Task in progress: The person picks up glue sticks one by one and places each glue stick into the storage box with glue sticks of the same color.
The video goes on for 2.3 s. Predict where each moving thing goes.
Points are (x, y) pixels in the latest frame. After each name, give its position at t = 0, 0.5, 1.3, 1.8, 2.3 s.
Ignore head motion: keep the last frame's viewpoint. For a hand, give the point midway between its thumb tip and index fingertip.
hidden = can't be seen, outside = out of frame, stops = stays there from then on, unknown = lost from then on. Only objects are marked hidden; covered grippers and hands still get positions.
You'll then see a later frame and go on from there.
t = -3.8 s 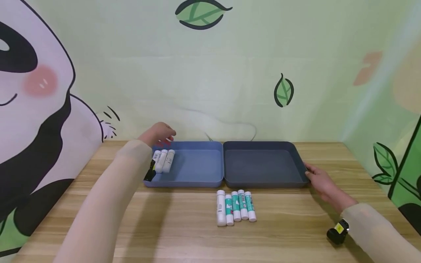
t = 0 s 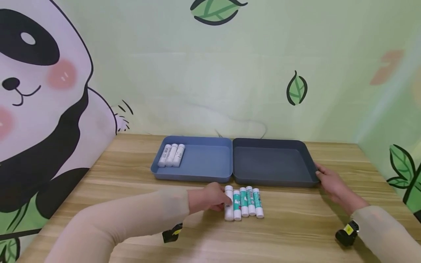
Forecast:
white glue stick: (229, 203) (229, 203) (226, 204) (224, 185) (208, 141)
left hand: (226, 195) (226, 194) (225, 195) (222, 174) (209, 137)

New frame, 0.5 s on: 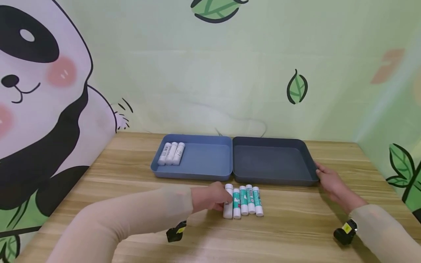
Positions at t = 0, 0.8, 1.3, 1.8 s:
white glue stick: (228, 202) (226, 202) (224, 183) (208, 140)
left hand: (225, 192) (225, 194) (222, 173) (209, 135)

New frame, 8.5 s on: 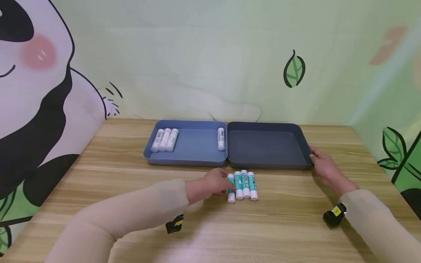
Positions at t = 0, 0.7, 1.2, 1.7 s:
green and white glue stick: (231, 188) (230, 188) (229, 187) (229, 156)
left hand: (228, 178) (228, 178) (227, 178) (227, 150)

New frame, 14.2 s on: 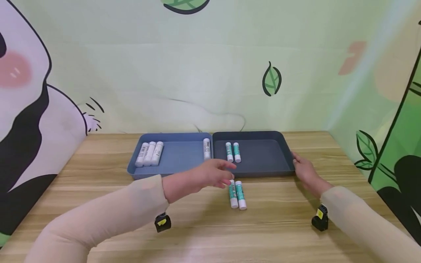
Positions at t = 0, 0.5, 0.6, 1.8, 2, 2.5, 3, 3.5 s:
green and white glue stick: (233, 194) (233, 194) (233, 194) (231, 193) (231, 193) (231, 188) (231, 134) hidden
left hand: (230, 170) (226, 181) (227, 181) (229, 184) (228, 184) (230, 178) (230, 129) unknown

